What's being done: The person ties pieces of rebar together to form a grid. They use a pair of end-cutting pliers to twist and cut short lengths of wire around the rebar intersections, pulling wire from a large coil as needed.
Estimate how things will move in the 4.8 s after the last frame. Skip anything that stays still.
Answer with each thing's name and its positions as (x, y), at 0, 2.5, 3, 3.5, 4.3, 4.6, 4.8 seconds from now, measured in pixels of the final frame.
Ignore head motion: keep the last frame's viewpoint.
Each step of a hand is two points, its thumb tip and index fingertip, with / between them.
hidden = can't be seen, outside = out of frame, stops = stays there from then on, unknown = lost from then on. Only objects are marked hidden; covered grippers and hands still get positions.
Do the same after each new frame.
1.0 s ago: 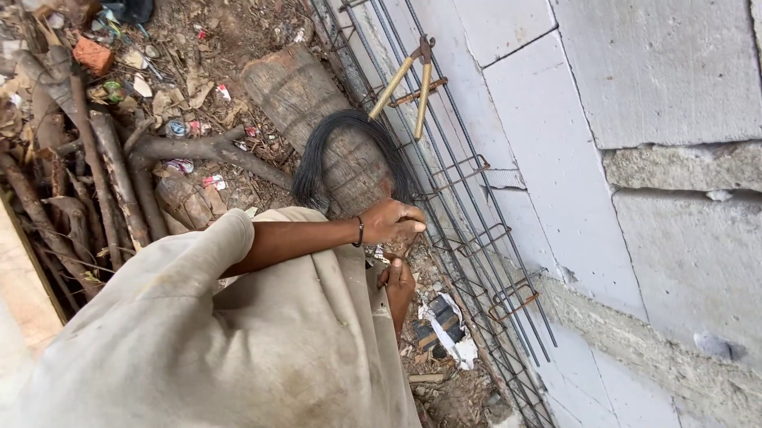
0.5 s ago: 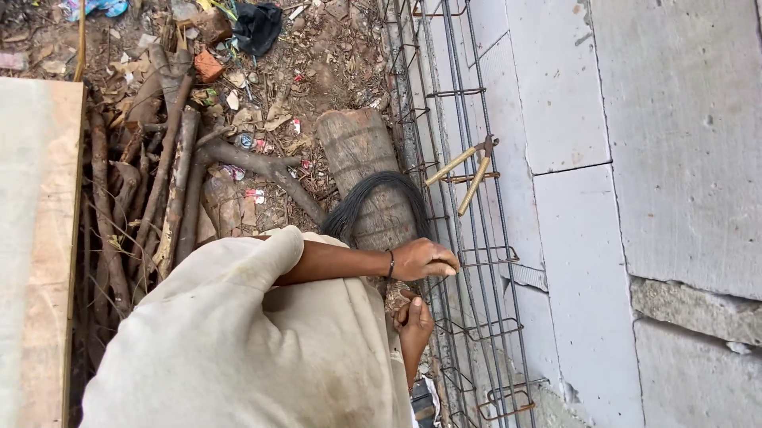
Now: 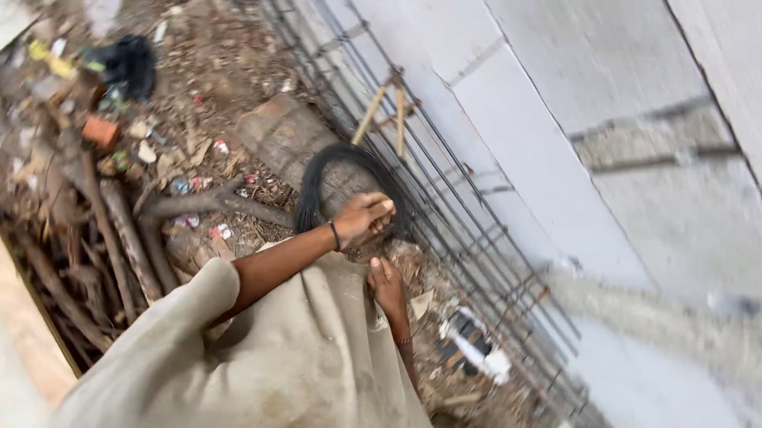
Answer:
short length of thin tie wire: (381, 241) hidden (466, 154) (459, 132) (466, 121) (473, 117) (471, 116)
right hand: (374, 258)/(361, 264) (450, 223)/(470, 214) (458, 170)/(466, 160) (449, 146)/(458, 136) (458, 134)/(451, 136) (467, 125)/(460, 133) (466, 117)/(456, 132)

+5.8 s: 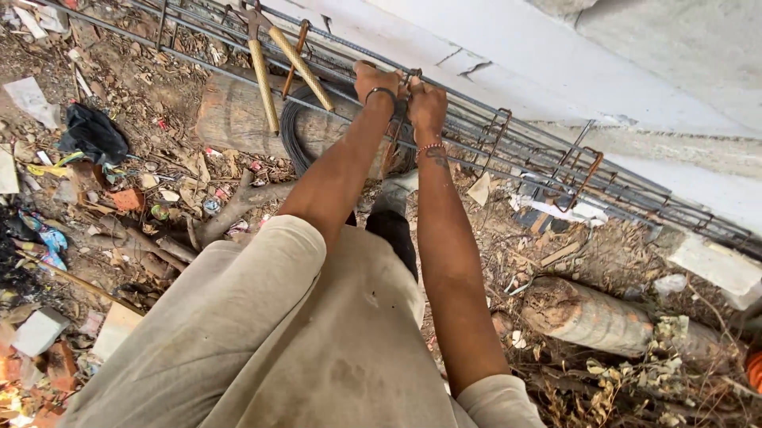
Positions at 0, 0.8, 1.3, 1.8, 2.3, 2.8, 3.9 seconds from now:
left hand: (398, 70)/(379, 72) (390, 74)/(396, 78) (379, 84)/(385, 82) (395, 79)/(405, 64) (392, 72)/(404, 63) (403, 104)/(410, 69) (410, 72)/(412, 69)
right hand: (415, 77)/(409, 96) (411, 78)/(408, 93) (407, 81)/(404, 95) (409, 82)/(401, 97) (404, 75)/(402, 103) (404, 87)/(417, 93) (430, 86)/(429, 87)

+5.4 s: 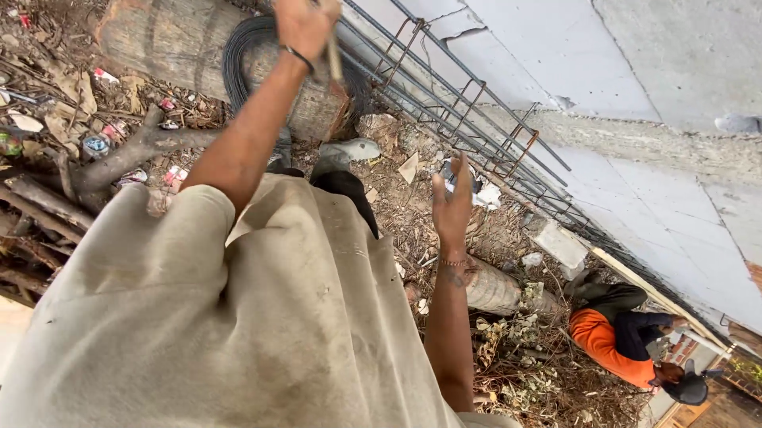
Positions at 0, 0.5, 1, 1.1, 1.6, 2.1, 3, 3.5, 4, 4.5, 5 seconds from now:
end-cutting pliers with tan handles: (331, 42) (460, 112) (479, 55) (475, 54) (471, 47) (476, 51) (477, 55) (475, 61) (475, 63) (488, 64) (472, 65)
short length of thin tie wire: (424, 36) (424, 36) (424, 36) (426, 30) (429, 24) (431, 16) (424, 16) (416, 32) (414, 44) (527, 135) (525, 135)
left hand: (331, 10)/outside (426, 97)/(431, 82) (427, 76)/(439, 65) (438, 73)/(443, 62) (443, 67)/(449, 58) (463, 60)/(478, 49) (495, 56)/(511, 44) (503, 74)/(506, 39) (495, 73)/(503, 46) (507, 80)/(513, 42) (497, 75)/(519, 51)
right hand: (434, 176)/(463, 158) (447, 164)/(464, 142) (503, 95)/(505, 76) (496, 90)/(506, 65) (504, 81)/(505, 67) (486, 89)/(485, 79) (481, 83)/(501, 68) (491, 87)/(523, 77) (511, 95)/(510, 93) (513, 86)/(528, 67) (507, 95)/(521, 82)

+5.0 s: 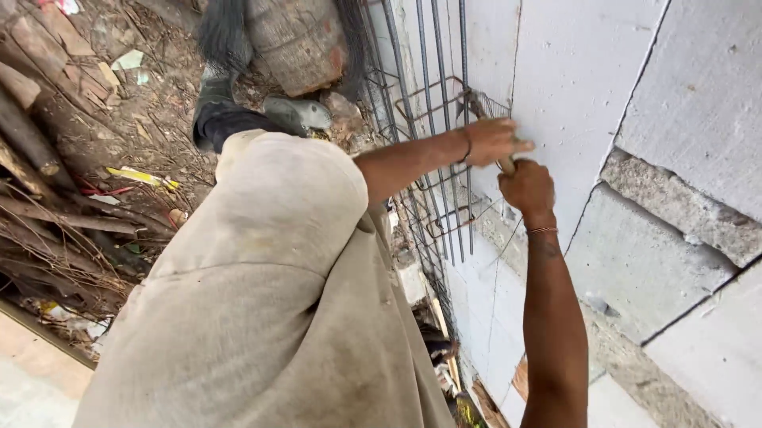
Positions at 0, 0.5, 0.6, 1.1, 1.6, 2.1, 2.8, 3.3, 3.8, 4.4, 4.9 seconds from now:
end-cutting pliers with tan handles: (498, 143) (482, 142) (486, 143) (461, 124) (443, 117) (443, 111) (428, 121) (430, 117) (419, 108) (410, 54) (413, 19)
short length of thin tie wire: (510, 238) (509, 219) (521, 253) (494, 228) (467, 203) (440, 177) hidden hidden (429, 221) (410, 238) (368, 215)
left hand: (504, 157)/(533, 150) (492, 154)/(520, 140) (469, 148)/(496, 117) (486, 129)/(451, 118) (448, 106)/(440, 120) (455, 90)/(439, 105) (443, 87)/(428, 103) (446, 88)/(428, 105) (408, 106)/(392, 105) outside/(380, 2) (455, 90)/(455, 99)
right hand: (501, 179)/(517, 173) (492, 170)/(476, 166) (501, 171)/(477, 163) (402, 194)/(381, 183) (410, 166)/(455, 180) (442, 187)/(430, 180) (414, 199)/(408, 198) (404, 166)/(392, 156) (417, 225)/(410, 225) (421, 247)/(417, 244) (381, 224)/(378, 215)

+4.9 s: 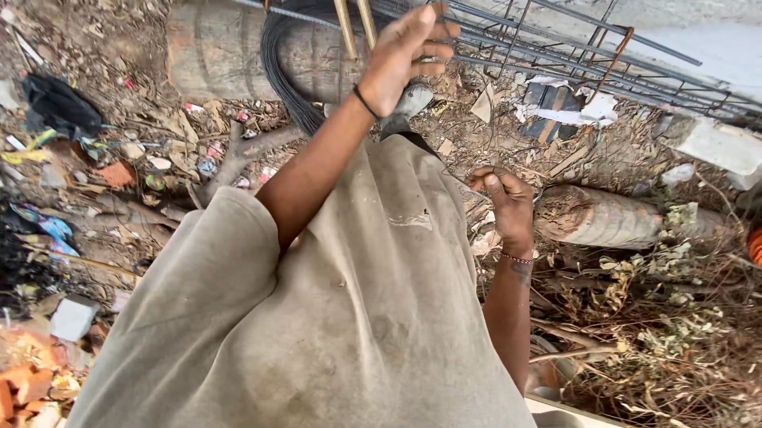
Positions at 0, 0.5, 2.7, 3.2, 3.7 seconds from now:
short length of thin tie wire: (462, 181) (481, 211) hidden hidden hidden
left hand: (420, 16)/(438, 16) (422, 16)/(426, 26) unknown
right hand: (484, 177)/(476, 171) (500, 213)/(496, 212) (604, 77)/(602, 85) (584, 93)/(578, 77) (523, 101)/(521, 98)

